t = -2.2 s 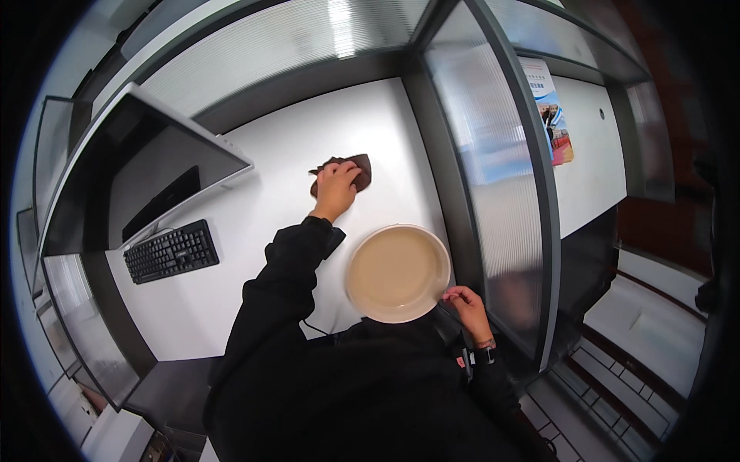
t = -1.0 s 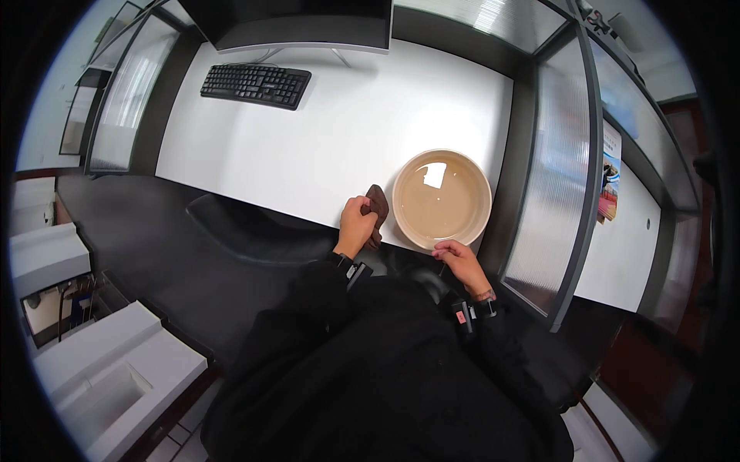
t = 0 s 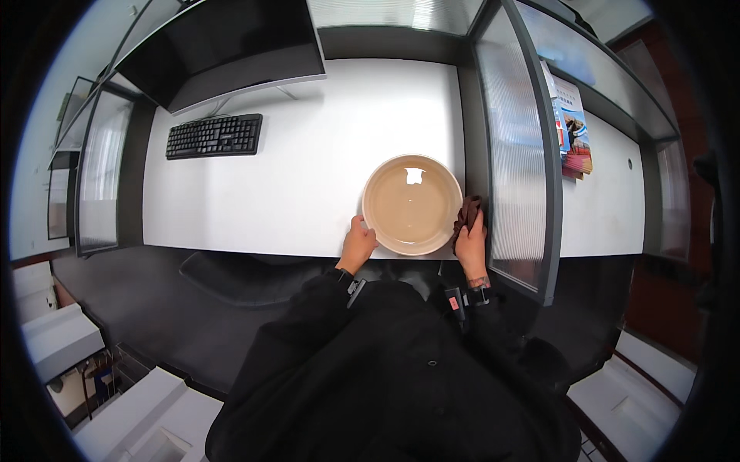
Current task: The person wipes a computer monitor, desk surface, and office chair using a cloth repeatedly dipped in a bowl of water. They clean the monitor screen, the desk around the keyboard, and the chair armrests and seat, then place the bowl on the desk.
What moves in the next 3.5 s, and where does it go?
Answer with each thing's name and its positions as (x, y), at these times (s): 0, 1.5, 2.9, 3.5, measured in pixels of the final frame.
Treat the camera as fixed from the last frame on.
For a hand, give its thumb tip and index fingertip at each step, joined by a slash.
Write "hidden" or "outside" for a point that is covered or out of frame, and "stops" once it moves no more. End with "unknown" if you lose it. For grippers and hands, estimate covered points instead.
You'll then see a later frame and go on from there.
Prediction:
brown cloth: (468, 215) (366, 236) (447, 236) (446, 235)
left hand: (373, 230)/(365, 219) (334, 241)/(338, 236) (355, 201)/(358, 197) (353, 209)/(356, 203)
right hand: (463, 226)/(478, 206) (369, 252)/(366, 251) (456, 221)/(446, 218) (451, 221)/(451, 218)

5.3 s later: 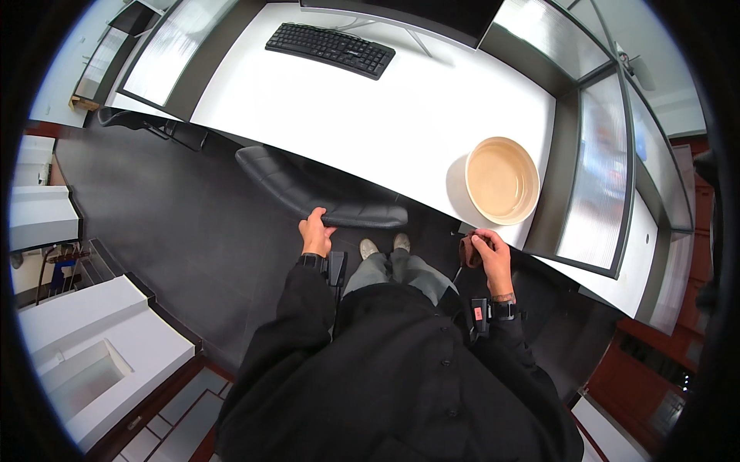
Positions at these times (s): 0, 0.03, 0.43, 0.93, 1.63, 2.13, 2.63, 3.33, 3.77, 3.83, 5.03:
brown cloth: (468, 251) (469, 250) (459, 253) (438, 288) (419, 300) (424, 288) (426, 280) (473, 290) (493, 209) (491, 201) (486, 191)
black leather chair: (318, 196) (319, 198) (307, 227) (293, 259) (282, 277) (281, 283) (273, 271) stops
left hand: (321, 207)/(320, 210) (321, 209)/(319, 212) (301, 245)/(298, 249) (274, 293)/(271, 293) (262, 327)/(260, 327) (261, 339)/(257, 338) (234, 334)/(229, 330) (358, 276)/(362, 270) (429, 206)/(430, 204) (442, 204)/(442, 201) (479, 179)/(476, 179)
right hand: (475, 238)/(475, 233) (477, 239)/(476, 233) (462, 241)/(462, 236) (441, 275)/(441, 270) (419, 288)/(420, 282) (425, 275)/(425, 269) (427, 265)/(427, 259) (483, 276)/(478, 272) (503, 200)/(503, 192) (500, 193)/(500, 185) (484, 198)/(488, 195)

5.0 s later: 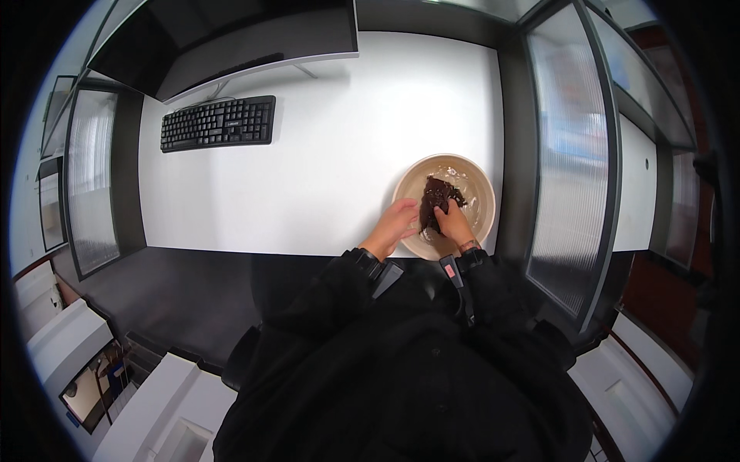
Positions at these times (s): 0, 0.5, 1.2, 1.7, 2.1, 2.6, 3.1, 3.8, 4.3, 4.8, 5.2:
brown cloth: (438, 201) (445, 218) (458, 216) (443, 219) (454, 208) (457, 223) (458, 223) (442, 229) (460, 212) (454, 226) (450, 243)
left hand: (417, 209)/(417, 204) (442, 196)/(449, 197) (453, 191)/(467, 203) (437, 189)/(457, 211) (444, 188)/(450, 194) (455, 199)/(448, 204) (456, 203)/(448, 204) (434, 198)/(454, 225) (447, 195)/(451, 198) (463, 220)/(456, 225) (460, 239)/(452, 241)
right hand: (437, 212)/(443, 201) (457, 223)/(452, 211) (460, 206)/(452, 199) (443, 213)/(445, 206) (452, 199)/(446, 199) (461, 200)/(444, 203) (458, 198)/(444, 203) (442, 230)/(440, 222) (458, 206)/(458, 194) (454, 212)/(449, 206) (444, 221)/(435, 218)

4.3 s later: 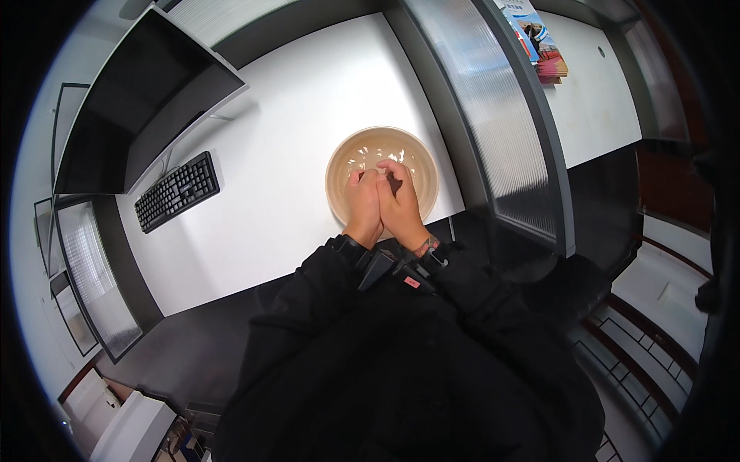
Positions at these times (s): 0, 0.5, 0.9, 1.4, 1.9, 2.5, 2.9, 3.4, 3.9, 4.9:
brown cloth: (391, 182) (389, 198) (392, 216) (387, 197) (418, 192) (445, 177) (435, 153) (447, 197) (457, 195) (446, 130)
beige plastic bowl: (382, 180) (382, 180) (382, 180) (382, 180) (378, 183) (369, 187) (349, 194) stops
left hand: (375, 172)/(379, 173) (391, 190)/(386, 197) (396, 209)/(387, 215) (368, 185)/(371, 180) (338, 205)/(336, 199) (326, 210)/(326, 205) (307, 215)/(307, 210) (305, 217)/(305, 211) (303, 214)/(303, 209) (305, 224)/(307, 226)
right hand: (381, 178)/(378, 167) (387, 185)/(379, 182) (381, 197)/(372, 198) (384, 186)/(381, 178) (425, 188)/(421, 179) (450, 175)/(452, 166) (428, 171)/(434, 148) (446, 211)/(440, 196) (459, 206)/(462, 198) (462, 144)/(453, 136)

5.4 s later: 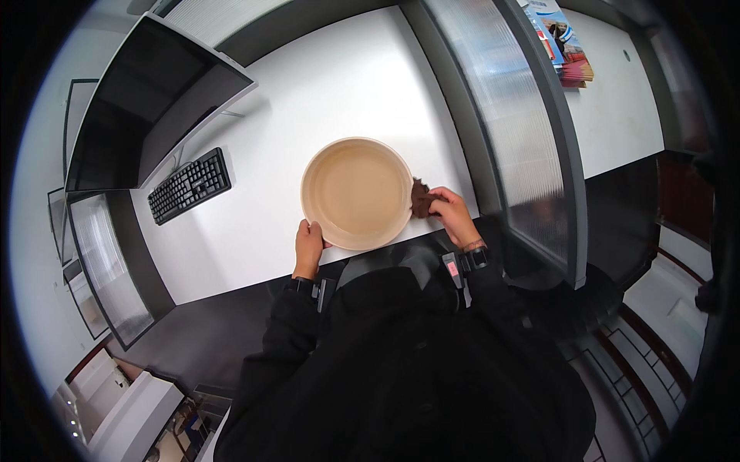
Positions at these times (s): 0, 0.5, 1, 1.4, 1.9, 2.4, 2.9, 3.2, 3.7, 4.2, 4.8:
brown cloth: (423, 200) (422, 244) (445, 220) (461, 184) (468, 204) (475, 199) (428, 263) (428, 299) (387, 357) (361, 386) (356, 385)
beige plastic bowl: (357, 193) (359, 188) (381, 197) stops
left hand: (316, 222)/(322, 225) (327, 227)/(325, 224) (445, 249)/(435, 217) (465, 193)/(462, 175) (473, 216)/(474, 201) (478, 209)/(479, 192) (431, 266)/(427, 251) (434, 305)/(422, 291) (385, 410)/(380, 406) (377, 433)/(380, 430) (370, 429)/(375, 427)
right hand: (430, 204)/(425, 197) (434, 233)/(425, 231) (450, 230)/(452, 217) (493, 259)/(489, 256) (496, 255)/(494, 248) (499, 252)/(496, 245) (450, 271)/(439, 257) (439, 314)/(418, 285) (391, 361)/(385, 352) (358, 386)/(355, 380) (355, 386)/(357, 381)

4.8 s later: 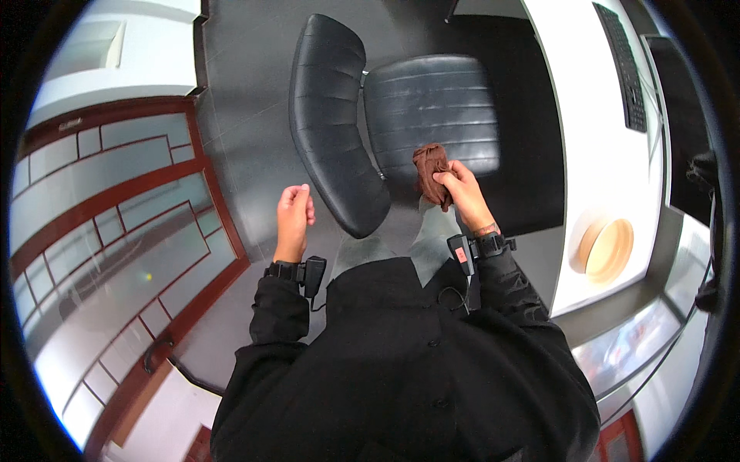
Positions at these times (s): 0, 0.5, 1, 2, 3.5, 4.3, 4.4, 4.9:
brown cloth: (432, 173) (355, 214) (374, 201) (385, 184) (376, 182) (372, 171) (356, 179) (328, 226)
left hand: (305, 186)/(307, 192) (322, 175)/(310, 186) (310, 178)/(299, 189) (289, 193)/(293, 175) (309, 192)/(307, 200) (312, 195)/(312, 201) (312, 195)/(314, 202) (315, 193)/(323, 188)
right hand: (437, 174)/(434, 174) (363, 227)/(361, 209) (379, 212)/(377, 202) (386, 191)/(385, 183) (379, 194)/(378, 190) (376, 191)/(372, 184) (364, 203)/(359, 196) (341, 254)/(324, 243)

